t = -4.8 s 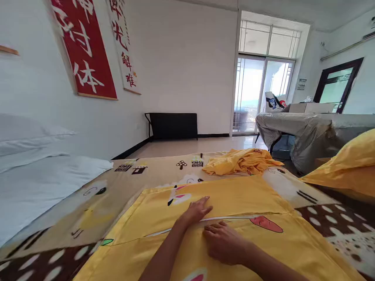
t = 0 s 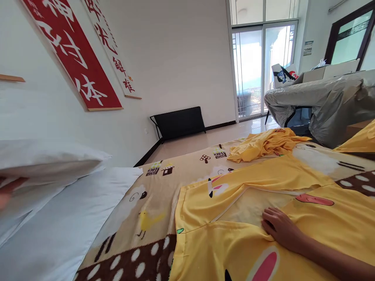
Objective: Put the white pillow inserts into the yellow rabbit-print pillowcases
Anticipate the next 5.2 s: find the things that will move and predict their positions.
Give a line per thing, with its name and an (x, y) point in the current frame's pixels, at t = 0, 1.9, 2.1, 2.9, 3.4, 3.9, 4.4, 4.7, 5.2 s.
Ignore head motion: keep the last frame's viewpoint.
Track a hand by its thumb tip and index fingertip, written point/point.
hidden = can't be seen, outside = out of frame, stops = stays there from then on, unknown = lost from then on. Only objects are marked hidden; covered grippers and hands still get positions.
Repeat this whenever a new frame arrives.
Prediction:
white pillow insert: hidden (295, 118) outside (301, 175) (299, 170) (309, 165) (327, 180) (331, 181) (325, 154)
yellow rabbit-print pillowcase: (264, 222) (279, 226) stops

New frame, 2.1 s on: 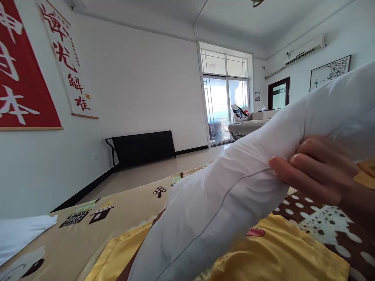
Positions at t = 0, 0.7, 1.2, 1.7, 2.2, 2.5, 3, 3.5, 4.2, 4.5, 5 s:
white pillow insert: (246, 180) (220, 217) (217, 213) (231, 204) (241, 219) (248, 218) (249, 189) (237, 198) (247, 213) (247, 211) (241, 211)
right hand: (277, 157)/(277, 168) (208, 167)/(204, 159) (173, 161)/(189, 171) (160, 214)/(170, 196) (193, 273)/(173, 261) (205, 278)/(186, 266) (202, 243)/(183, 230) (207, 205)/(197, 205) (204, 227)/(196, 224) (204, 229)/(194, 225) (223, 250)/(197, 217)

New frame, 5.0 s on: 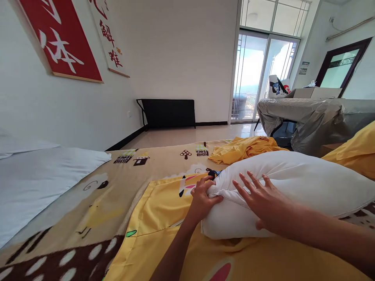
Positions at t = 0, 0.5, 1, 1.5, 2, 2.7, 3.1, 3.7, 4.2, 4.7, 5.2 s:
white pillow insert: (287, 191) (279, 186) (290, 193) (312, 197) (287, 190) (289, 191) (289, 200) (296, 199) (299, 197) (298, 197) (288, 189)
yellow rabbit-print pillowcase: (234, 250) (234, 250) (234, 250) outside (226, 258) (236, 262) (235, 265) (237, 266) (248, 271) (256, 275) (247, 264)
left hand: (221, 198)/(218, 189) (222, 196)/(221, 192) (234, 214)/(231, 207) (214, 219)/(215, 222) outside (204, 210)/(207, 204) (203, 199)/(200, 199) (199, 182)/(199, 182) (172, 201)/(177, 198) (204, 173)/(201, 174) (178, 200)/(183, 193)
right hand: (258, 219)/(232, 183) (243, 203)/(223, 175) (240, 212)/(235, 204) (268, 196)/(269, 199) (232, 197)/(228, 194) (233, 210)/(228, 203) (223, 209)/(218, 201) (222, 220)/(216, 205) (221, 209)/(215, 197) (224, 208)/(216, 197) (227, 198)/(214, 189)

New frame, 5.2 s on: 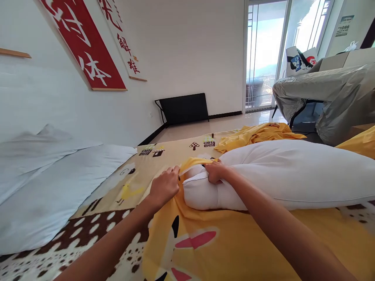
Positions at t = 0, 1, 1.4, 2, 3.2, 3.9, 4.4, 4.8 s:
white pillow insert: (281, 175) (290, 184) (296, 190) (287, 188) (275, 187) (263, 190) (280, 182) (294, 182)
yellow rabbit-print pillowcase: (226, 234) (227, 253) (227, 261) (220, 251) (192, 229) (168, 200) (160, 190) (165, 186)
left hand: (172, 181)/(178, 176) (197, 182)/(199, 181) (202, 154)/(203, 158) (185, 181)/(187, 173) (193, 170)/(195, 167) (179, 188)/(187, 185) (185, 144)/(190, 141) (222, 159)/(228, 155)
right hand: (219, 182)/(209, 175) (213, 191)/(208, 181) (204, 180)/(205, 175) (205, 188)/(203, 179) (199, 190)/(192, 177) (209, 163)/(210, 154) (203, 185)/(193, 166) (214, 168)/(210, 169)

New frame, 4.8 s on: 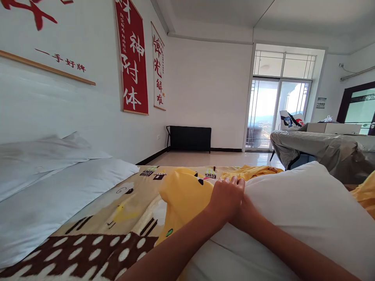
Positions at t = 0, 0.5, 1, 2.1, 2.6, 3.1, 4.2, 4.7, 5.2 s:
white pillow insert: (293, 222) (283, 214) (284, 219) (264, 216) (262, 213) (268, 222) (265, 206) (273, 211) (271, 219)
yellow rabbit-print pillowcase: (185, 207) (189, 203) (185, 216) (184, 180) (181, 205) (179, 221) (189, 209) (201, 219) (192, 223)
left hand: (235, 192)/(239, 189) (244, 217)/(242, 220) (260, 245)/(252, 246) unknown
right hand: (225, 199)/(220, 200) (242, 167)/(241, 172) (218, 189)/(223, 201) (257, 141)/(260, 152) (231, 239)/(224, 233) (250, 253)/(232, 240) (243, 208)/(233, 200) (234, 212)/(233, 218) (247, 250)/(239, 247)

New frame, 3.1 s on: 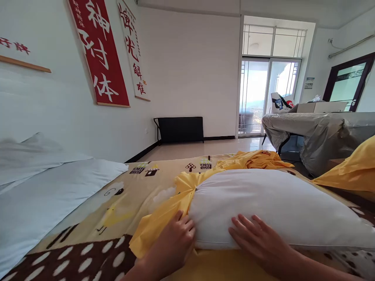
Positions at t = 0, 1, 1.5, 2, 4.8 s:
white pillow insert: (267, 207) (259, 190) (269, 195) (268, 204) (277, 191)
yellow rabbit-print pillowcase: (173, 219) (184, 203) (197, 214) (187, 219) (222, 198)
left hand: (193, 241)/(189, 243) (204, 232)/(201, 231) (257, 231)/(250, 224) (243, 232)/(234, 222) (184, 154)/(187, 155)
right hand: (250, 239)/(231, 230) (241, 196)/(229, 189) (232, 200)/(231, 207) (247, 238)/(239, 236) (255, 211)/(259, 203)

